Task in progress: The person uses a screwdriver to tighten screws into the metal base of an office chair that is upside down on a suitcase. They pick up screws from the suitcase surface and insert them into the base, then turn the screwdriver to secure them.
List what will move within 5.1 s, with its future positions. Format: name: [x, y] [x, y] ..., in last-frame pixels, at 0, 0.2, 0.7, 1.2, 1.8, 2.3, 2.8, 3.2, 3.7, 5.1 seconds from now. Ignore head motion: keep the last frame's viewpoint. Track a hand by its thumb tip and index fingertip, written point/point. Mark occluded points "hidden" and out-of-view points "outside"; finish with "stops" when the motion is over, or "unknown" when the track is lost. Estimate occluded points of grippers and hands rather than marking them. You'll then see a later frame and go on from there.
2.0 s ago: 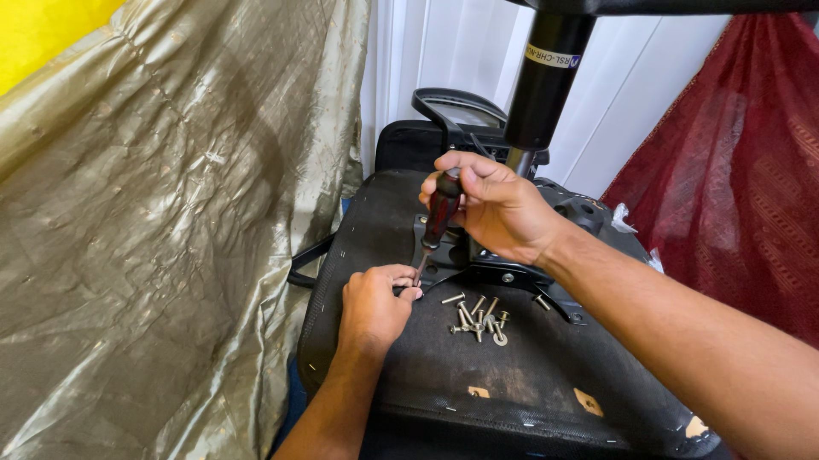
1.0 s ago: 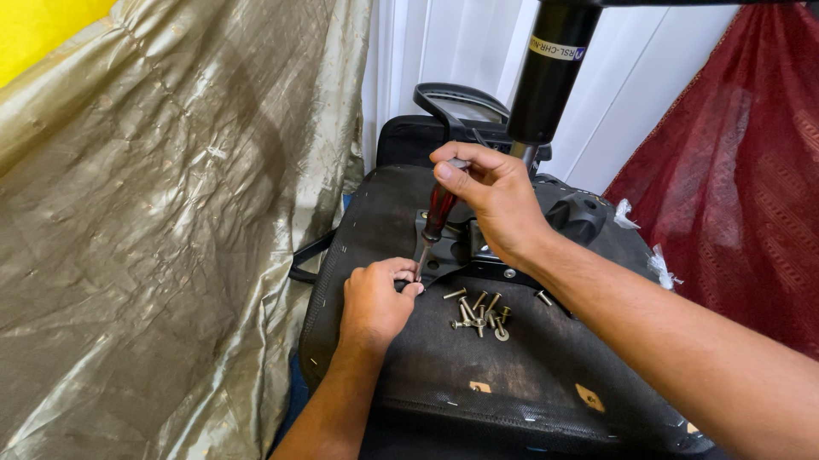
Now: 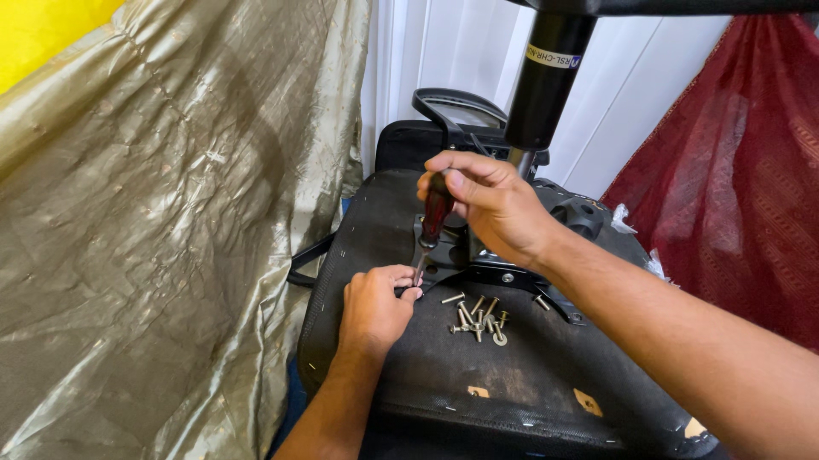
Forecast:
right hand: [449, 175]/[433, 169] [459, 168]/[439, 166] [458, 176]/[440, 168] [446, 178]/[440, 169] [444, 181]/[435, 168] [444, 175]/[441, 163] [466, 169]/[447, 161] [441, 183]/[421, 170] [438, 177]/[436, 170] [445, 171]/[437, 165]

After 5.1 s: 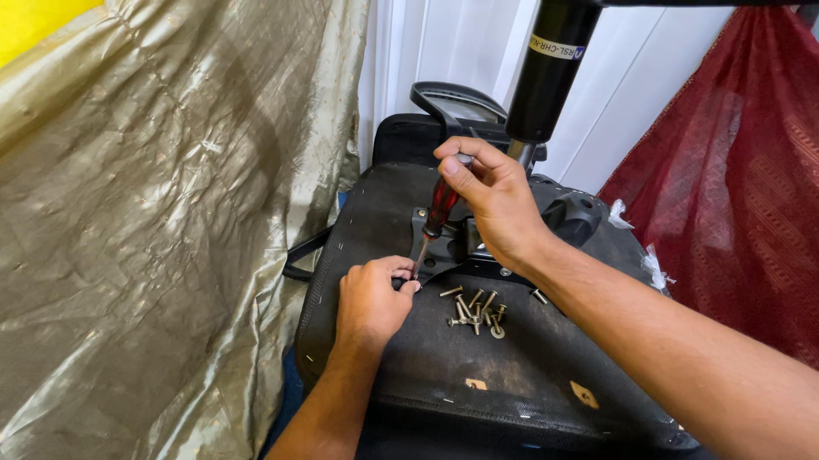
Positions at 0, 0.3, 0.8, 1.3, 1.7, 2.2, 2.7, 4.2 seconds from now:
left hand: [415, 283]/[413, 266] [416, 284]/[412, 267] [414, 282]/[413, 265] [409, 276]/[416, 268] [412, 272]/[413, 265] [408, 265]/[410, 255] [418, 267]/[422, 245] [415, 265]/[423, 247]
right hand: [447, 163]/[438, 156] [456, 166]/[430, 156] [441, 161]/[435, 162] [459, 155]/[448, 165] [437, 183]/[432, 153] [448, 177]/[437, 146] [445, 174]/[422, 146] [451, 165]/[431, 139]

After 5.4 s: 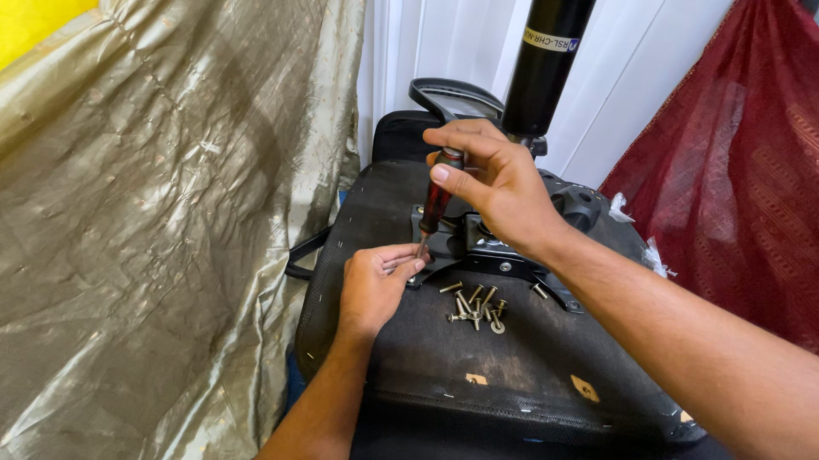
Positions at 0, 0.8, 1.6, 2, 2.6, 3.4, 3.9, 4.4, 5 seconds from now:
right hand: [436, 173]/[424, 137] [437, 164]/[422, 140] [439, 167]/[420, 142] [431, 179]/[421, 160] [439, 172]/[426, 143] [443, 166]/[422, 142] [426, 173]/[420, 142] [451, 152]/[424, 130] [436, 167]/[428, 140]

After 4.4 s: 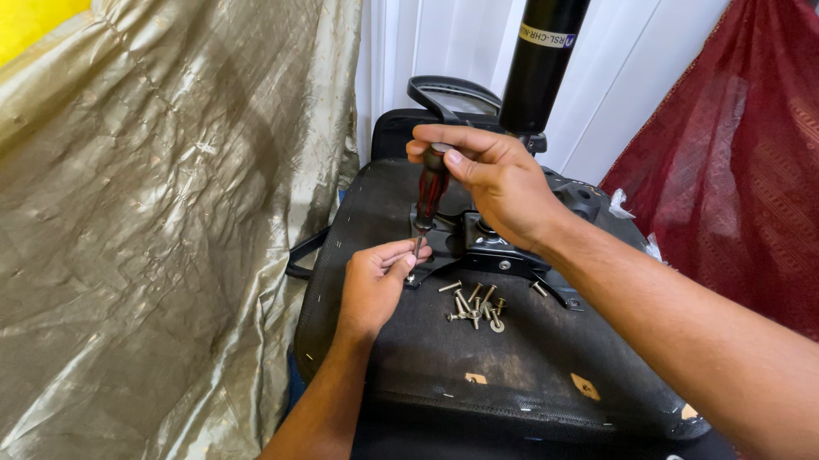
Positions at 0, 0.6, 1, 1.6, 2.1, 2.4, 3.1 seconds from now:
right hand: [446, 153]/[420, 131] [432, 168]/[423, 141] [445, 158]/[422, 130] [436, 163]/[419, 129] [435, 165]/[421, 144] [427, 178]/[417, 143] [435, 166]/[421, 143]

